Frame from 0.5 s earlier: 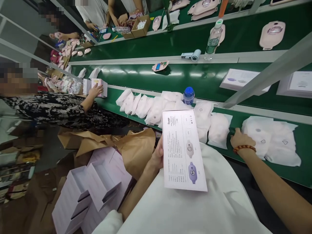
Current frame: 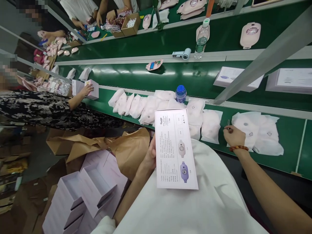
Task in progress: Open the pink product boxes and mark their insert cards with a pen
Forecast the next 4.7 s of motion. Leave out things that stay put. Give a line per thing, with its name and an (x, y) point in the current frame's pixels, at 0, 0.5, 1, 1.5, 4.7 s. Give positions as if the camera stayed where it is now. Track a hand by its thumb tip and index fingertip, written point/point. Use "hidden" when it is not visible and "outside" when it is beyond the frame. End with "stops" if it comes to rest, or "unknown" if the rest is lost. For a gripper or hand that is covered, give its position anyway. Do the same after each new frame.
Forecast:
silver pen: (229, 126) (229, 165) (245, 176) (244, 180) hidden
pink product box: hidden (178, 153) (180, 157) (181, 157) (142, 94)
right hand: (232, 116)/(230, 120) (223, 159)/(211, 151) (204, 156)/(222, 176) (201, 156)/(216, 179) unknown

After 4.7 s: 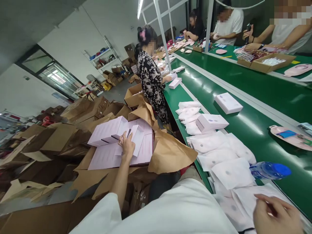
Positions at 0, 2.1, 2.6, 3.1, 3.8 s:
pink product box: (131, 140) (232, 197) (235, 200) (219, 184) (217, 181)

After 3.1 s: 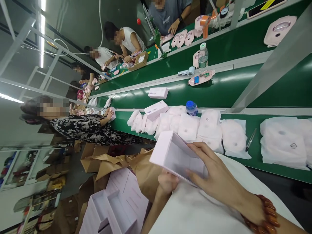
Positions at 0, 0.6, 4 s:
silver pen: (251, 139) (251, 139) (249, 178)
pink product box: (178, 158) (177, 157) (220, 177)
left hand: (178, 161)/(181, 154) (177, 171)/(157, 147) (202, 177)/(190, 141)
right hand: (186, 163)/(184, 146) (178, 171)/(185, 147) (223, 166)/(228, 166)

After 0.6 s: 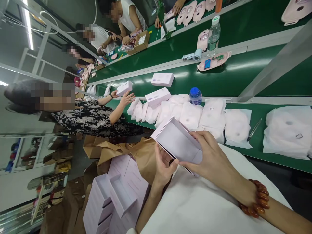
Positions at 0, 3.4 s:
silver pen: (255, 129) (269, 164)
pink product box: (178, 144) (224, 164)
left hand: (177, 158)/(158, 135) (205, 163)/(193, 129)
right hand: (179, 158)/(187, 134) (231, 153)/(238, 152)

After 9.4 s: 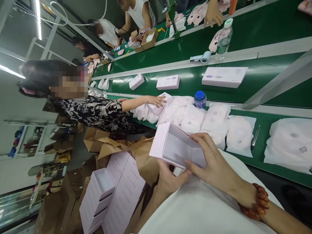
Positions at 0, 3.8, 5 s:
silver pen: (255, 137) (273, 145) (267, 184)
pink product box: (178, 150) (208, 163) (214, 170)
left hand: (190, 170)/(169, 148) (193, 161)/(191, 139) (205, 173)/(198, 140)
right hand: (187, 156)/(188, 138) outside/(284, 165) (211, 168)/(225, 182)

